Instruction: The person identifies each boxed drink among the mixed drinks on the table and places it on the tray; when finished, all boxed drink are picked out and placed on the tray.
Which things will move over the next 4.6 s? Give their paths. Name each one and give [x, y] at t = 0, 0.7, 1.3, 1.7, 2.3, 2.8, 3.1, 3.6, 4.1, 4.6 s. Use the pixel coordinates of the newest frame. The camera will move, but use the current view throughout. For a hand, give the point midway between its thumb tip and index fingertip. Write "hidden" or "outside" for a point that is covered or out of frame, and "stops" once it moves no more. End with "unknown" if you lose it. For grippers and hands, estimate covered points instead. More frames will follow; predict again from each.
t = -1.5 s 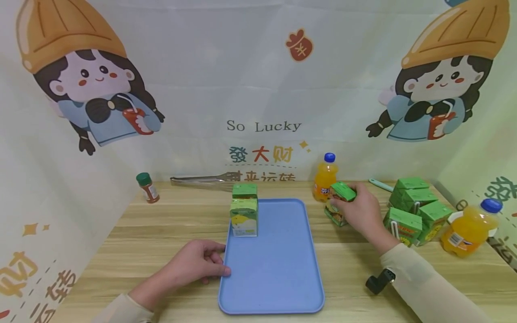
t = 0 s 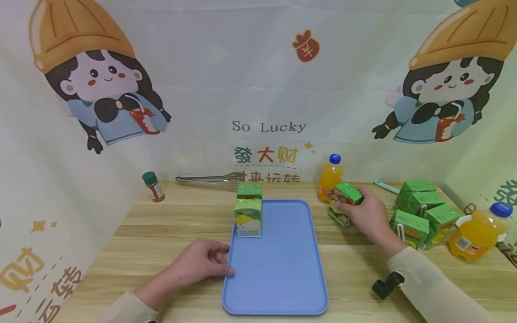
green drink carton with brown picture: [344, 205] [332, 205] [319, 214] [304, 224] [285, 230] [271, 234] [265, 236] [255, 239] [249, 241] [247, 240]
right hand: [330, 192] [317, 194] [304, 203] [291, 213] [271, 220] [258, 223] [252, 225] [243, 229] [237, 230] [235, 229]

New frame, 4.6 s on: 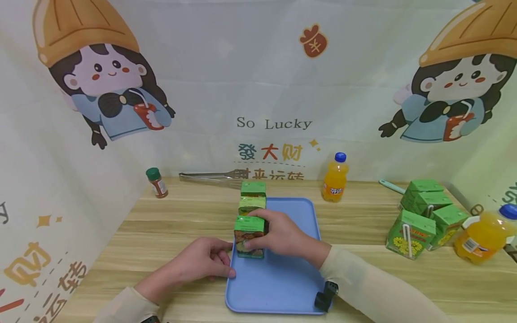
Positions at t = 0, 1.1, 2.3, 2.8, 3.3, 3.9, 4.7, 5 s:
right hand: [239, 227] [238, 224] [246, 217] [254, 211] [264, 211] [278, 214] [315, 215] [333, 214]

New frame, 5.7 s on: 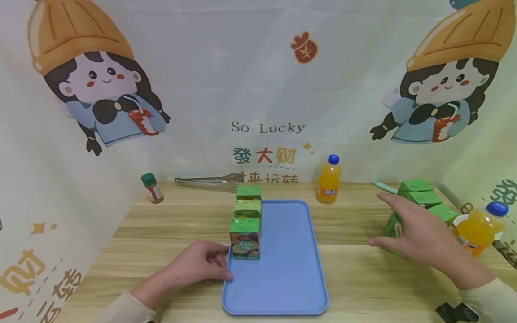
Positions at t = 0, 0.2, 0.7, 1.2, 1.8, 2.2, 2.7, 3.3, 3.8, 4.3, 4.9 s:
green chrysanthemum tea carton: [397, 232] [397, 232] [397, 232] [402, 234] [402, 237] [402, 239] [402, 239] [399, 238] [393, 236] [386, 234] [370, 231]
right hand: [357, 214] [361, 215] [369, 218] [375, 218] [381, 217] [383, 220] [384, 221] [380, 220] [376, 218] [370, 217] [355, 214]

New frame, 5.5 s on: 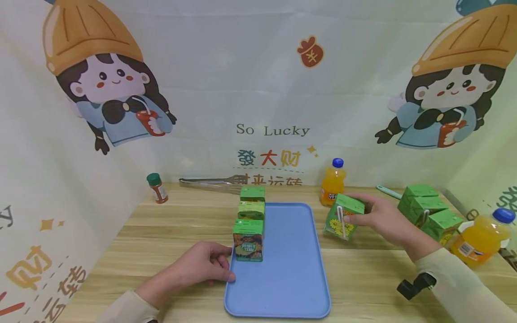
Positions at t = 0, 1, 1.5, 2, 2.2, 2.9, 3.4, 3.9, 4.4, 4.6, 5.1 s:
green chrysanthemum tea carton: [344, 217] [309, 200] [299, 200] stops
right hand: [329, 203] [296, 189] [286, 189] [281, 191] [281, 191] [282, 189] [281, 188] [286, 183] [294, 184] [296, 186] [307, 197]

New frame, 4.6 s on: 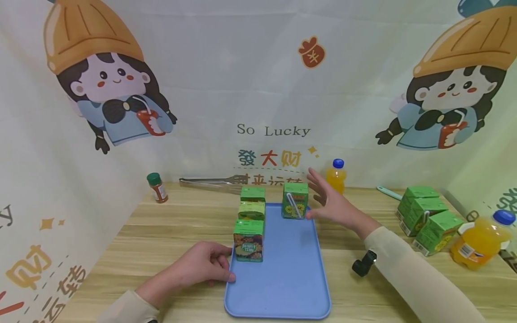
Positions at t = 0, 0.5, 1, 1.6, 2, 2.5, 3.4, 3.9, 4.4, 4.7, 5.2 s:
green chrysanthemum tea carton: [437, 233] [437, 233] [437, 233] [437, 233] [437, 233] [437, 233] [437, 233] [437, 233] [432, 233] [428, 233] [426, 235]
right hand: [296, 187] [307, 198] [320, 206] [341, 210] [355, 215] [371, 218] [399, 220] [401, 218] [397, 220] stops

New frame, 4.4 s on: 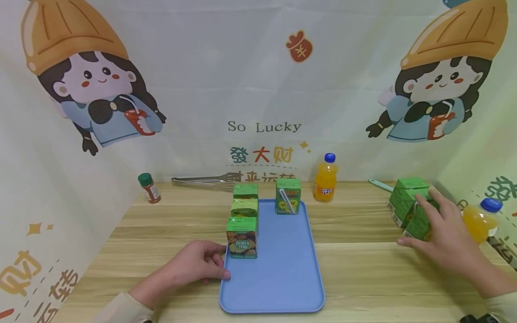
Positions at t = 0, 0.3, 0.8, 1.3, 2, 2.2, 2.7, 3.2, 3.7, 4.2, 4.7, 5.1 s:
green chrysanthemum tea carton: [418, 224] [415, 224] [413, 226] [412, 228] [415, 230] [416, 231] [416, 233] stops
right hand: [389, 213] [387, 217] [388, 216] [391, 217] [393, 215] [394, 213] [398, 216] [397, 218] [396, 219] [394, 223] stops

